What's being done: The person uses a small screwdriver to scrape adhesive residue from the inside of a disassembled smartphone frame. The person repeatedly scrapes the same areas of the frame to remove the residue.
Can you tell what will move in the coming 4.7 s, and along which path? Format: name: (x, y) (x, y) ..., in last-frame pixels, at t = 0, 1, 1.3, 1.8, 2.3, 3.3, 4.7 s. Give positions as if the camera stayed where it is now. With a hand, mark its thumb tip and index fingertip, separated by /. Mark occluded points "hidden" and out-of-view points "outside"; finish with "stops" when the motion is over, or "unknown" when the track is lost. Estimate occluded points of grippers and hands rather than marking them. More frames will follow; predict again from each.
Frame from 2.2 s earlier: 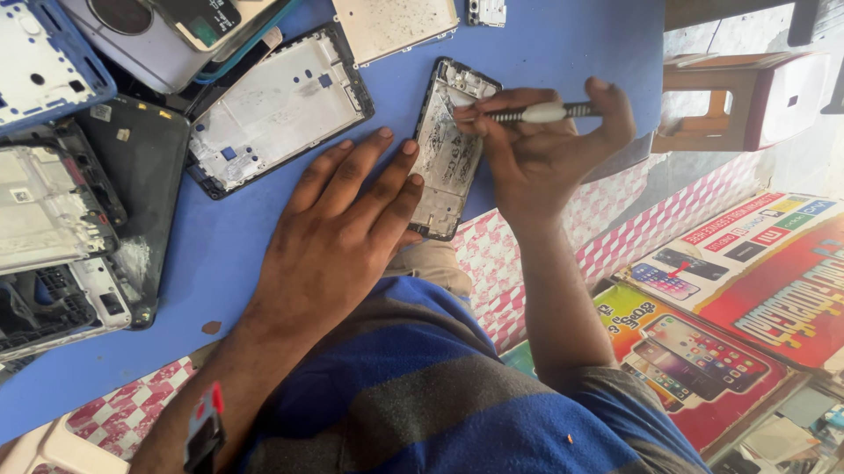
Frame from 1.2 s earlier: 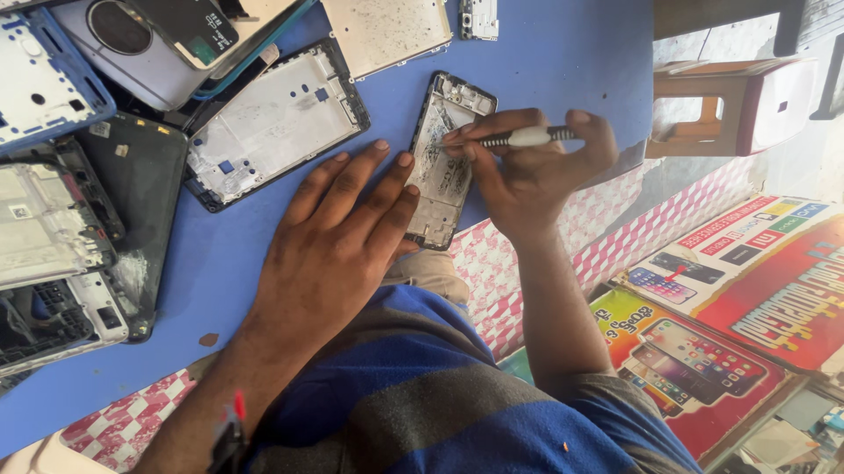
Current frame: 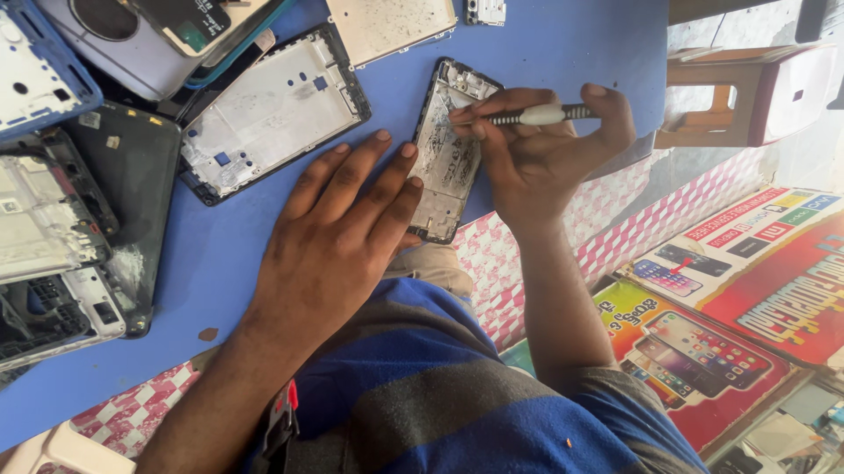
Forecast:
small black and white screwdriver: (531, 115) (523, 135) (520, 139) (514, 151) (514, 144) (517, 151) (575, 158)
black-edged phone frame with adhesive residue: (448, 150) (451, 149) (449, 152) (449, 150) (447, 150) (456, 155) (439, 179)
left hand: (415, 247)/(410, 184) (416, 246)/(410, 186) (415, 247)/(409, 185) (414, 245)/(409, 183) (415, 246)/(409, 184) (419, 244)/(414, 184) (407, 263)/(401, 205)
right hand: (484, 121)/(573, 96) (475, 126)/(562, 120) (474, 124)/(564, 123) (464, 142)/(552, 124) (462, 139)/(509, 122) (461, 144)/(550, 142) (507, 170)/(617, 135)

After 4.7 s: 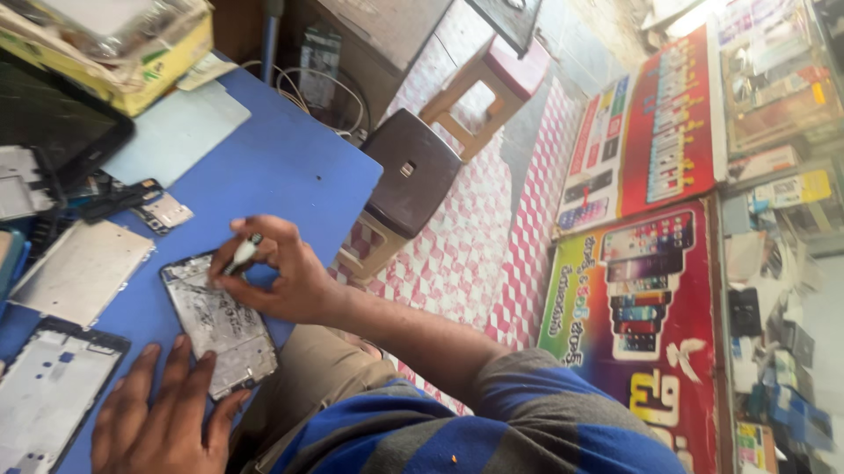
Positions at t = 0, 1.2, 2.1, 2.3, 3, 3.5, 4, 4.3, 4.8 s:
small black and white screwdriver: (243, 254) (213, 253) (223, 238) (211, 250) (217, 253) (219, 316) (220, 334) (205, 350) (218, 332)
black-edged phone frame with adhesive residue: (219, 323) (199, 318) (170, 326) (173, 324) (151, 325) (150, 358) (165, 350) (171, 343) (176, 344)
left hand: (243, 395)/(204, 362) (223, 387)/(184, 351) (207, 400)/(158, 366) (210, 399)/(161, 364) (225, 399)/(156, 375) (185, 409)/(137, 362) (221, 375)/(137, 339) (215, 366)/(148, 331) (214, 367)/(157, 329)
right hand: (219, 293)/(230, 232) (195, 292)/(200, 222) (205, 255)/(226, 208) (197, 267)/(201, 227) (216, 255)/(225, 214) (219, 320)/(213, 312) (223, 344)/(196, 330) (221, 359)/(191, 348) (213, 334)/(187, 326)

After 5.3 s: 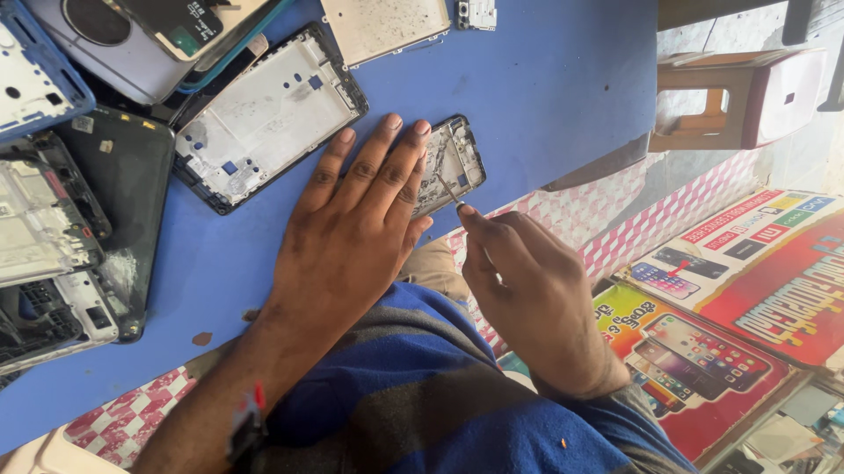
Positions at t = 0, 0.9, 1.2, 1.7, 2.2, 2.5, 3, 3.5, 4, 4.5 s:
small black and white screwdriver: (475, 226) (485, 223) (487, 224) (488, 247) (483, 230) (487, 227) (489, 240) (493, 232) (487, 242) (481, 251)
right hand: (472, 239)/(468, 216) (476, 224)/(478, 203) (480, 224)/(480, 203) (472, 232)/(470, 213) (471, 230)/(474, 211) (473, 221)/(479, 202) (475, 225)/(475, 200) (475, 221)/(475, 201) (473, 232)/(473, 212) (466, 233)/(465, 212)

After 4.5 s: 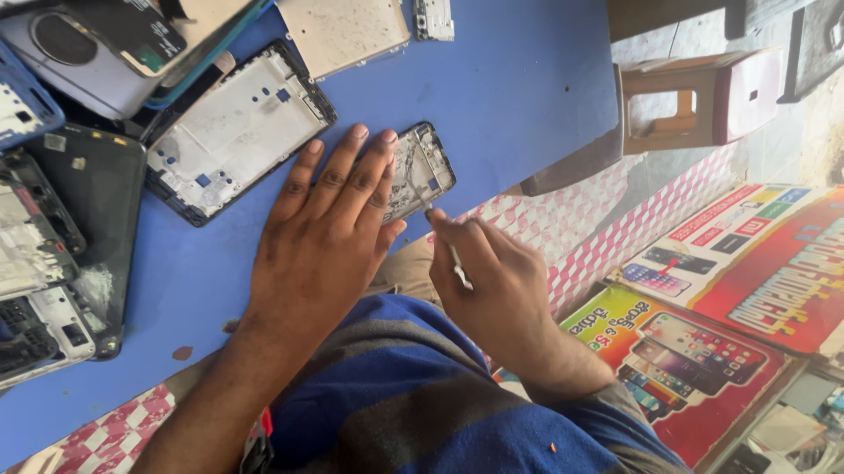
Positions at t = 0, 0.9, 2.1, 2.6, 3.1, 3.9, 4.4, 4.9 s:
small black and white screwdriver: (452, 253) (443, 260) (431, 245) (426, 200) (416, 213) (420, 195) (419, 212) (432, 250)
right hand: (437, 237)/(433, 217) (430, 241)/(431, 220) (422, 240)/(425, 222) (421, 241)/(425, 211) (418, 246)/(420, 214) (417, 233)/(421, 200) (419, 241)/(420, 216) (425, 228)/(423, 206)

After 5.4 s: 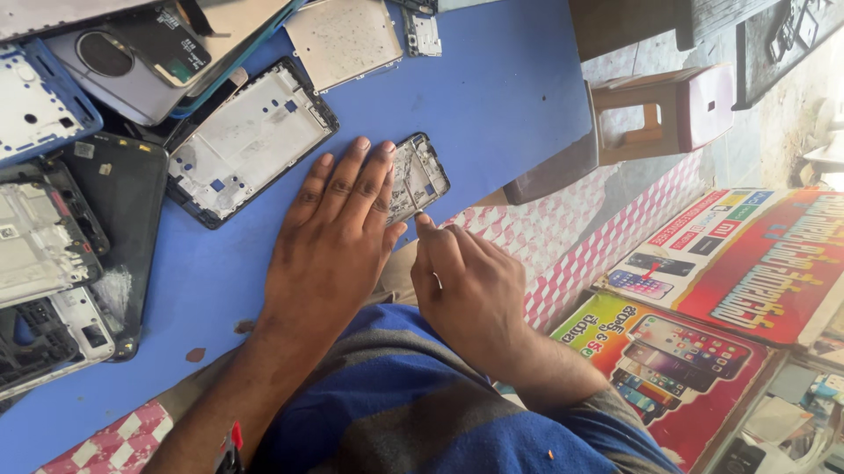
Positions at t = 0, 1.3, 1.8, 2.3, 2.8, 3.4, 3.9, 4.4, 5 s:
small black and white screwdriver: (431, 257) (420, 212) (423, 199) (433, 250) (419, 209) (459, 214) (591, 223) (496, 181) (490, 181)
right hand: (419, 234)/(420, 217) (420, 238)/(422, 216) (423, 229)/(421, 209) (422, 239)/(421, 218) (418, 239)/(420, 208) (441, 200)/(438, 182) (610, 243)/(584, 216) (456, 169)/(465, 156) (451, 172)/(460, 166)

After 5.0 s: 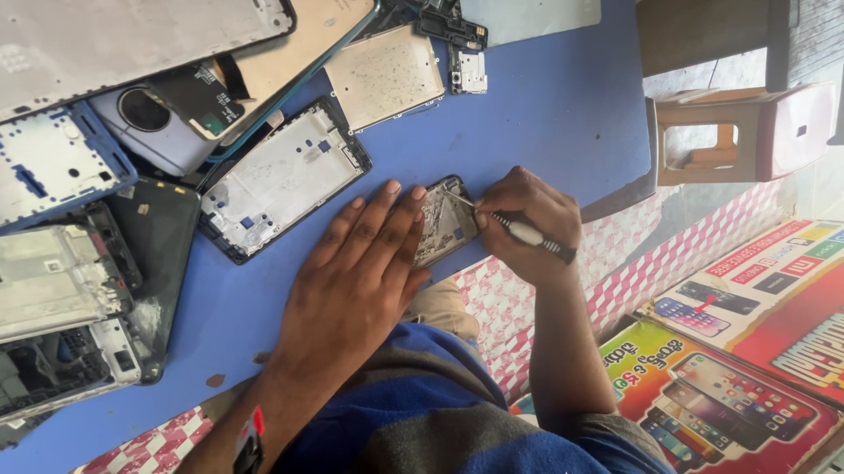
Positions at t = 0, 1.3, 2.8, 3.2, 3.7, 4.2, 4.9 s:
small black and white screwdriver: (518, 229) (516, 232) (515, 245) stops
right hand: (477, 214)/(487, 210) (473, 213)/(469, 194) (466, 224)/(465, 214) stops

